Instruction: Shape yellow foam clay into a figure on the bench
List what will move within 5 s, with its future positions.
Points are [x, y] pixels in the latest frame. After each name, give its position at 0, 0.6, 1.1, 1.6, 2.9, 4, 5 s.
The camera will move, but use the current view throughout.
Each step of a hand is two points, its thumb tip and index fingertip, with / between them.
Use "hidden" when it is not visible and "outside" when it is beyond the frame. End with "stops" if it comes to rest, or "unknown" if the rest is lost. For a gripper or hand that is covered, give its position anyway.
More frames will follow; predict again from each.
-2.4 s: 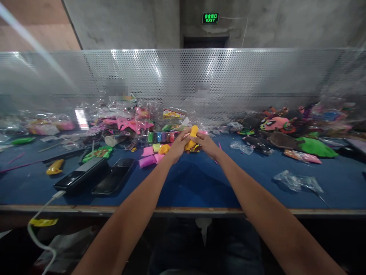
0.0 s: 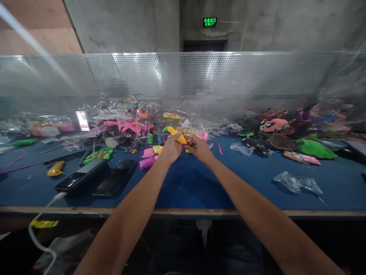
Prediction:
left hand: [181, 129]/[184, 127] [179, 130]/[176, 131] [176, 127]/[177, 129] [178, 129]/[180, 129] [177, 130]/[178, 131] [176, 126]/[174, 134] [176, 126]/[172, 133]

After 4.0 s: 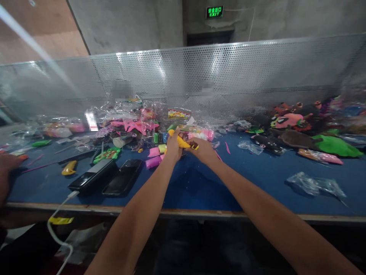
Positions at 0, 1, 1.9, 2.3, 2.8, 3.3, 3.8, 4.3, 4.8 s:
yellow foam clay figure: [180, 140] [177, 137] [161, 138] [177, 135] [177, 136] [171, 138] [165, 141] [176, 136] [165, 138]
left hand: [181, 124]/[179, 132] [181, 125]/[177, 132] [154, 121]/[158, 131] [183, 128]/[179, 127] [184, 126]/[182, 132] unknown
right hand: [186, 149]/[185, 144] [185, 143]/[187, 144] [176, 149]/[176, 147] [186, 132]/[186, 129] [184, 131]/[184, 129] [191, 124]/[189, 126] [184, 145]/[181, 144] [178, 137]/[181, 142] [188, 128]/[190, 135]

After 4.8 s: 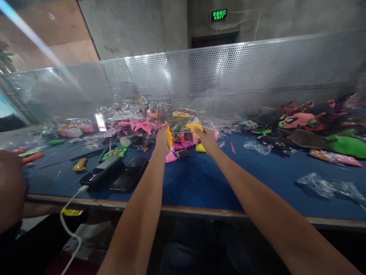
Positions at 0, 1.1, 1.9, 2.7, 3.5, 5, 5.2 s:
yellow foam clay figure: [169, 137] [174, 138] [173, 132] [177, 132] [180, 133] [184, 133] [188, 132]
small yellow clay lump: [195, 128] [183, 151] stops
left hand: [168, 118]/[171, 126] [183, 130]/[179, 132] [170, 123]/[171, 124] [174, 127]/[173, 125] [180, 129]/[179, 123] [187, 132]/[184, 123] [188, 131]/[186, 123]
right hand: [192, 128]/[194, 135] [179, 145]/[182, 146] [190, 131]/[192, 139] [187, 135]/[186, 133] [188, 132]/[189, 133] [185, 135]/[185, 131] [187, 132]/[190, 129]

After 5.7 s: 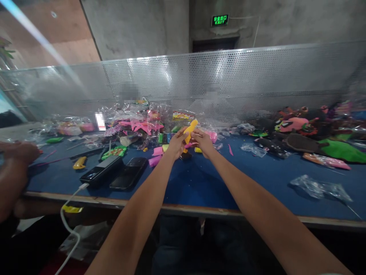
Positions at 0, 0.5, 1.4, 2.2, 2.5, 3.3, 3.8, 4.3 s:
left hand: [189, 133]/[187, 125] [192, 135]/[191, 128] [188, 130]/[187, 133] [196, 139]/[194, 130] [193, 135]/[191, 128] [190, 133]/[190, 130] stops

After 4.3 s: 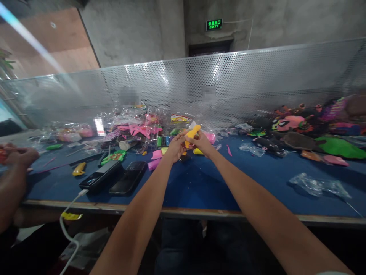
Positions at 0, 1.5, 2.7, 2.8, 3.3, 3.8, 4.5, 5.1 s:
yellow foam clay figure: [192, 134] [187, 133] [189, 135] [189, 135] [185, 132] [185, 131] [180, 138] [180, 137]
left hand: [188, 136]/[188, 132] [184, 133]/[186, 133] [185, 133]/[189, 135] [185, 133]/[189, 135] [183, 131]/[186, 131] [185, 132]/[184, 132] [182, 131]/[182, 134] [177, 131]/[180, 130]
right hand: [185, 139]/[190, 133] [185, 140]/[185, 132] [187, 134]/[191, 135] [184, 138]/[190, 135] [183, 138]/[184, 137] [183, 139]/[186, 142] [184, 143]/[182, 137] [185, 146]/[184, 138]

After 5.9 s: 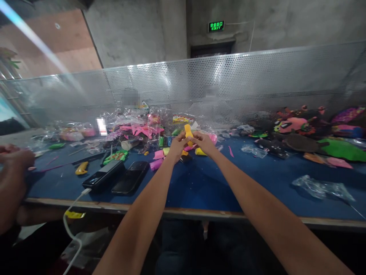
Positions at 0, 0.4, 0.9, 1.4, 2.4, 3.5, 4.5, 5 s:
yellow foam clay figure: [189, 134] [188, 133] [201, 129] [193, 127] [187, 133] [187, 136] [186, 135] [181, 137]
left hand: [193, 137]/[190, 133] [193, 136]/[188, 131] [185, 132]/[184, 132] [198, 144]/[194, 139] [187, 133]/[182, 133] [187, 131]/[186, 132] [190, 137]/[185, 128] [186, 138]/[185, 131]
right hand: [188, 138]/[188, 138] [188, 138]/[187, 136] [203, 128]/[198, 131] [191, 135]/[192, 127] [192, 137]/[193, 134] [189, 138]/[190, 137] [191, 136]/[190, 132] [184, 141]/[186, 140]

